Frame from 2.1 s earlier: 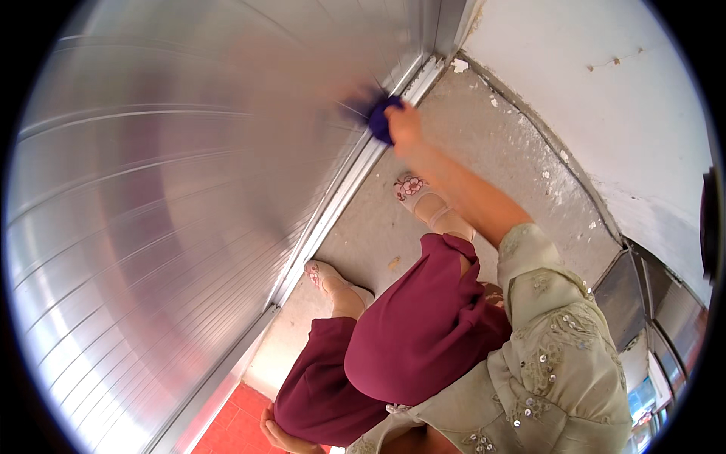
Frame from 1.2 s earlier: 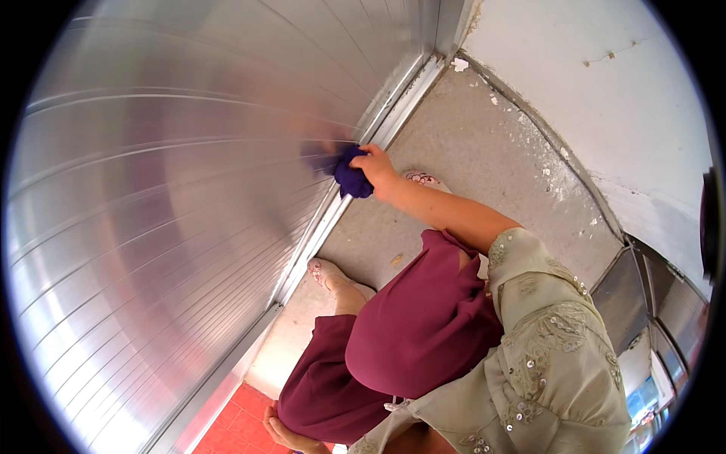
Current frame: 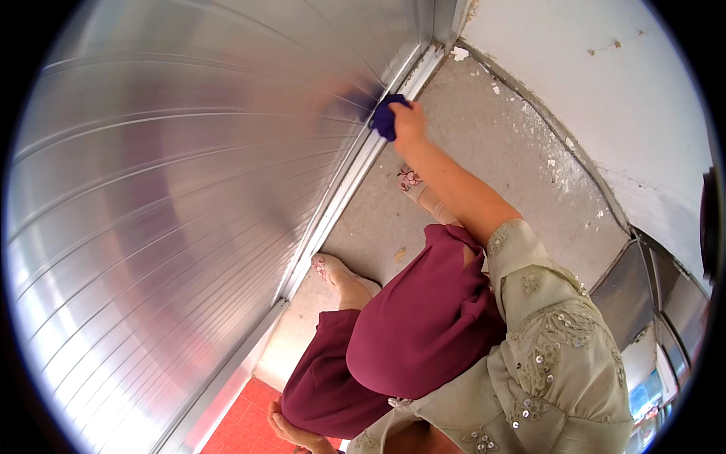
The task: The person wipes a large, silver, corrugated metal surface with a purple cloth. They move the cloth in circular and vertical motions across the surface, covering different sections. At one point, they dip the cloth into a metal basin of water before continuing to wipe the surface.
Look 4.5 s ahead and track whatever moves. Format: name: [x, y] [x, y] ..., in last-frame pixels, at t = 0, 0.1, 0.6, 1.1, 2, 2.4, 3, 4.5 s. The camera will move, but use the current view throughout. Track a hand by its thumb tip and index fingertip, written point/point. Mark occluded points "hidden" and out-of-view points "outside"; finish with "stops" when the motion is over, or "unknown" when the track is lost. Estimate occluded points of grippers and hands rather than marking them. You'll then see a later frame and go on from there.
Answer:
purple cloth: [388, 117] [370, 139] [344, 226] [290, 402] [318, 282] [295, 293] [318, 212] [256, 359]
left hand: [276, 418]/[276, 401] [276, 419]/[277, 402] [287, 409]/[276, 398] [283, 416]/[271, 368] [299, 289]/[305, 272] [286, 294]/[285, 290] [308, 213]/[310, 206] [257, 380]/[260, 339]
right hand: [385, 109]/[394, 104] [367, 133]/[377, 126] [338, 230]/[315, 223] [293, 413]/[251, 398] [342, 356]/[304, 345] [395, 378]/[371, 370] [419, 376]/[387, 364] [273, 352]/[243, 344]

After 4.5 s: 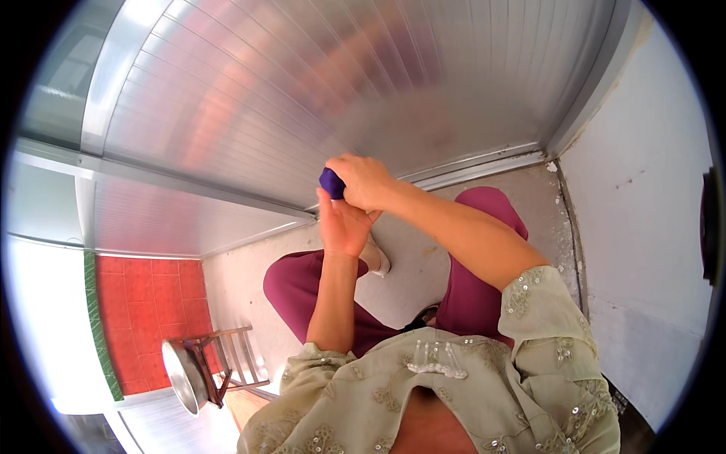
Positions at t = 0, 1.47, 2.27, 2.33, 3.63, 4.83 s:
purple cloth: [332, 183] [344, 275] [275, 237] [259, 246] [235, 279] [208, 336]
left hand: [321, 190]/[353, 174] [394, 331]/[403, 319] [340, 299]/[345, 296] [348, 296]/[353, 293] [299, 320]/[307, 319] [235, 406]/[236, 403]
right hand: [347, 191]/[333, 170] [345, 272]/[335, 270] [277, 234]/[269, 231] [259, 244]/[252, 241] [234, 275]/[231, 274] [200, 339]/[200, 332]

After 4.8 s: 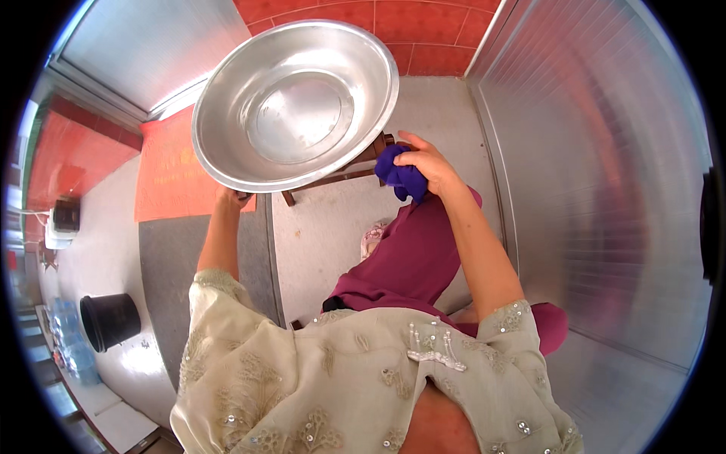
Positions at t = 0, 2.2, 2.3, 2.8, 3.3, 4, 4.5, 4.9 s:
purple cloth: [400, 173] [601, 289] [676, 339] [601, 298] [592, 330] [549, 290] stops
wooden folding stool: [335, 176] [289, 171] stops
right hand: [396, 159]/[397, 136] [604, 295]/[620, 278] unknown

